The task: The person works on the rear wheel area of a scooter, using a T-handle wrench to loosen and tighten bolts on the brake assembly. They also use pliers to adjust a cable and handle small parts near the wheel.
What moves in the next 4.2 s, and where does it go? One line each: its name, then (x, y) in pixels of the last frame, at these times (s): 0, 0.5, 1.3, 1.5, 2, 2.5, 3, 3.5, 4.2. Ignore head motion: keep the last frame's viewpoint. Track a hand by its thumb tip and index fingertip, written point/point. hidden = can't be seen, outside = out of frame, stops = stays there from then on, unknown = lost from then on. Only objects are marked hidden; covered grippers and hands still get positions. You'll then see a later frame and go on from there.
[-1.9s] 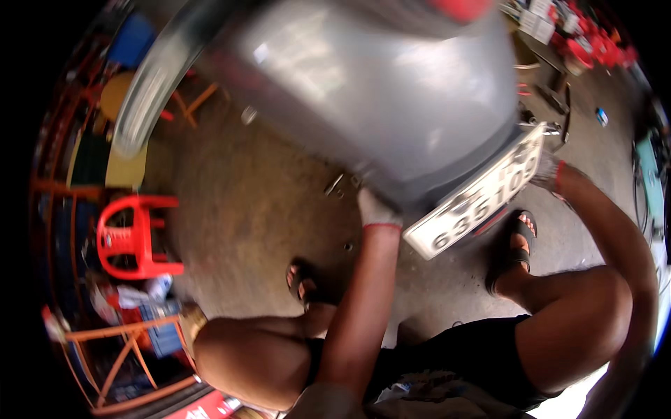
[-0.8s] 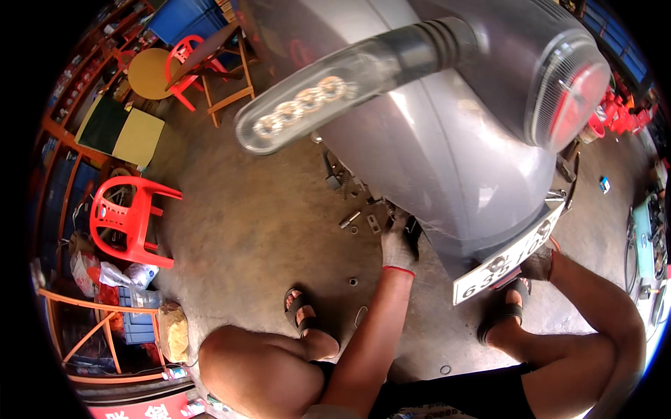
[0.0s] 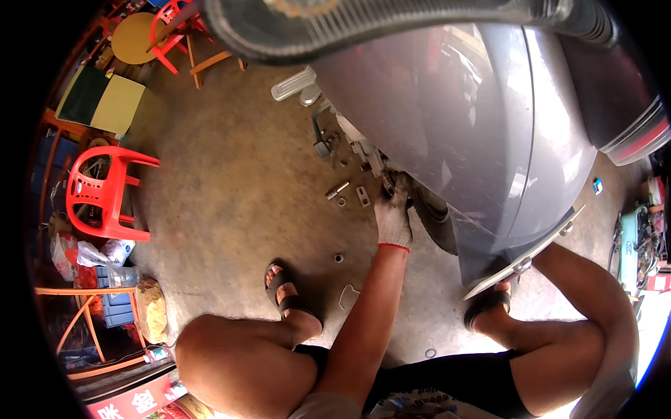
left hand: (400, 175)/(403, 171) (394, 174)/(401, 170) (397, 174)/(397, 168) (392, 174)/(397, 168) (395, 181)/(399, 172) (391, 178)/(399, 168) (404, 183)/(394, 172) (404, 197)/(396, 181) (362, 208)/(354, 206)
right hand: (480, 251)/(477, 222) (480, 241)/(473, 217) (496, 235)/(479, 221) (478, 236)/(464, 217) (476, 210)/(460, 193) (476, 211)/(460, 195) (483, 211)/(466, 196) (475, 225)/(463, 217) (425, 270)/(425, 269)

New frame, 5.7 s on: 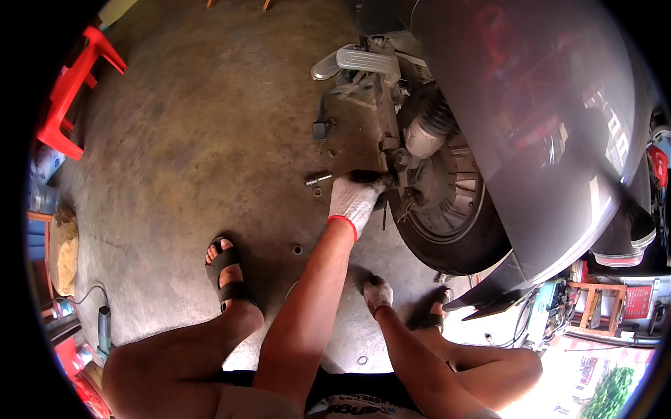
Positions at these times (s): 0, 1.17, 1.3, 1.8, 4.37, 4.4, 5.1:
rectangular metal axle plate: (387, 180) (386, 168) (387, 167) (385, 167) (389, 171) stops
left hand: (389, 178)/(383, 170) (391, 182)/(383, 180) (391, 183)/(384, 180) (383, 184)/(378, 180) (342, 185)/(352, 179) (329, 189)/(337, 183) (346, 183)/(348, 187)
right hand: (368, 279)/(369, 282) (365, 280)/(370, 279) (366, 282)/(370, 280) (361, 281)/(367, 280) (471, 288)/(476, 279) (463, 284)/(469, 276) (479, 295)/(477, 295)

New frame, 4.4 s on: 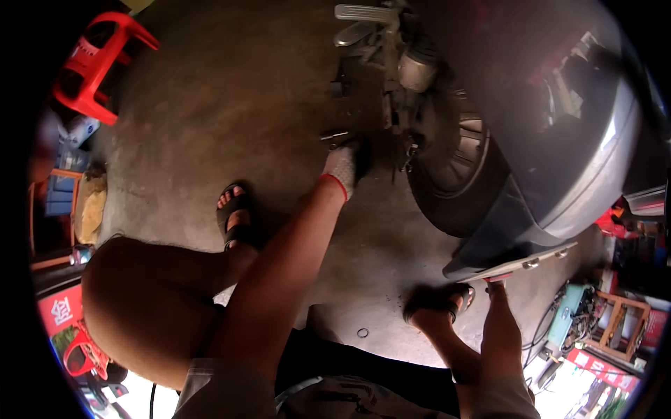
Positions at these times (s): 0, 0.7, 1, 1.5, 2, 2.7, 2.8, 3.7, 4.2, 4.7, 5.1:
red-handled pliers: hidden hidden hidden (352, 244) (382, 182) (389, 178) (376, 177) (402, 188) (381, 216) (379, 235) (380, 234)
left hand: (348, 148)/(357, 144) (365, 143)/(367, 147) (365, 117)/(371, 116) (387, 109)/(391, 104) (389, 115)/(392, 106) (390, 113)/(392, 107) (392, 115)/(394, 108) (402, 120)/(403, 110) (335, 154)/(330, 145) (346, 167)/(343, 162) (385, 130)/(388, 127)
right hand: (491, 274)/(497, 266) (506, 288)/(504, 288) (500, 287)/(501, 278) (357, 275)/(336, 247) (368, 207)/(374, 186) (376, 197)/(382, 181) (378, 198)/(382, 182) (388, 209)/(393, 194) (370, 240)/(374, 232) (369, 257)/(375, 249) (369, 255)/(375, 249)

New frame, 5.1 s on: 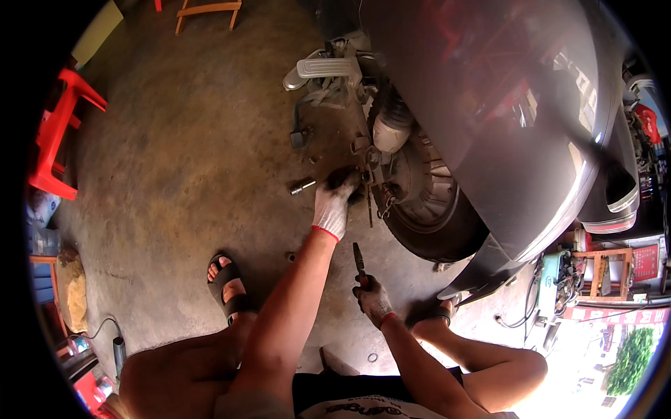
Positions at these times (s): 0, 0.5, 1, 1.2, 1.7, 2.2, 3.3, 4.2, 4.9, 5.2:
red-handled pliers: (360, 267) (360, 268) (361, 272) (359, 274) (359, 278) (356, 282) (362, 285) (357, 282) stops
metal axle nut: (291, 256) (291, 256) (291, 256) (304, 238) (347, 181) (358, 178) (358, 173) (363, 180) (365, 178) (353, 173)
left hand: (353, 176)/(354, 170) (371, 184)/(368, 175) (284, 200)/(280, 203) (295, 254)/(295, 244) (345, 176)/(347, 180) (358, 171)/(356, 167) (361, 171)/(353, 165) (364, 180)/(359, 168) (360, 179)/(358, 169) (352, 168)/(348, 173)
right hand: (356, 290)/(358, 281) (357, 293)/(359, 280) (356, 293)/(359, 285) (359, 293)/(361, 283) (358, 293)/(359, 292) (358, 300)/(359, 294) stops

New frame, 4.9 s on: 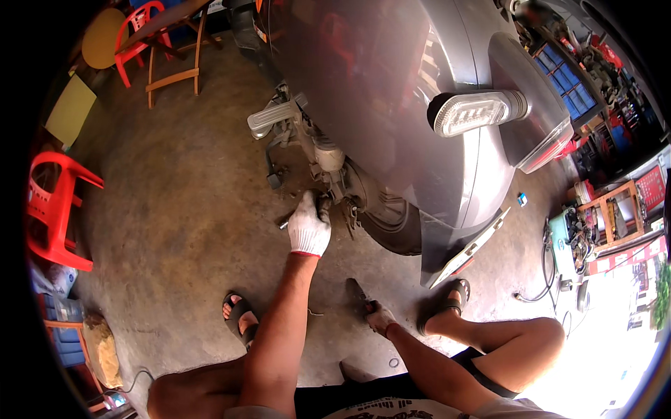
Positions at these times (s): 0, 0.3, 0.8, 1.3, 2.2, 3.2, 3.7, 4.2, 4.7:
metal axle nut: (324, 199) (314, 198) (315, 201) (303, 198) hidden hidden hidden hidden hidden
left hand: (322, 201)/(317, 193) (313, 194)/(313, 199) (315, 198)/(310, 194) (303, 194)/(303, 189) (306, 191)/(311, 200) (299, 193)/(306, 203) (297, 211)/(300, 208) (286, 198)/(294, 198) (279, 196)/(290, 188)
right hand: (368, 313)/(367, 304) (365, 314)/(364, 306) (360, 310)/(360, 303) (358, 308)/(358, 304) (359, 308)/(360, 306) (356, 310)/(355, 304) stops

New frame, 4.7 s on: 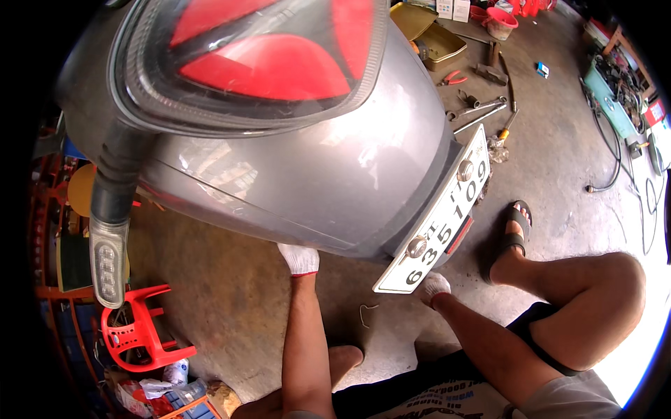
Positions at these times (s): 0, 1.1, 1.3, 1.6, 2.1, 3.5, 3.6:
left hand: (279, 227)/(287, 211) (284, 215)/(300, 218) (293, 220)/(298, 216) (288, 217)/(301, 217) (287, 219)/(300, 216) (301, 229)/(288, 218) (301, 228)/(287, 217)

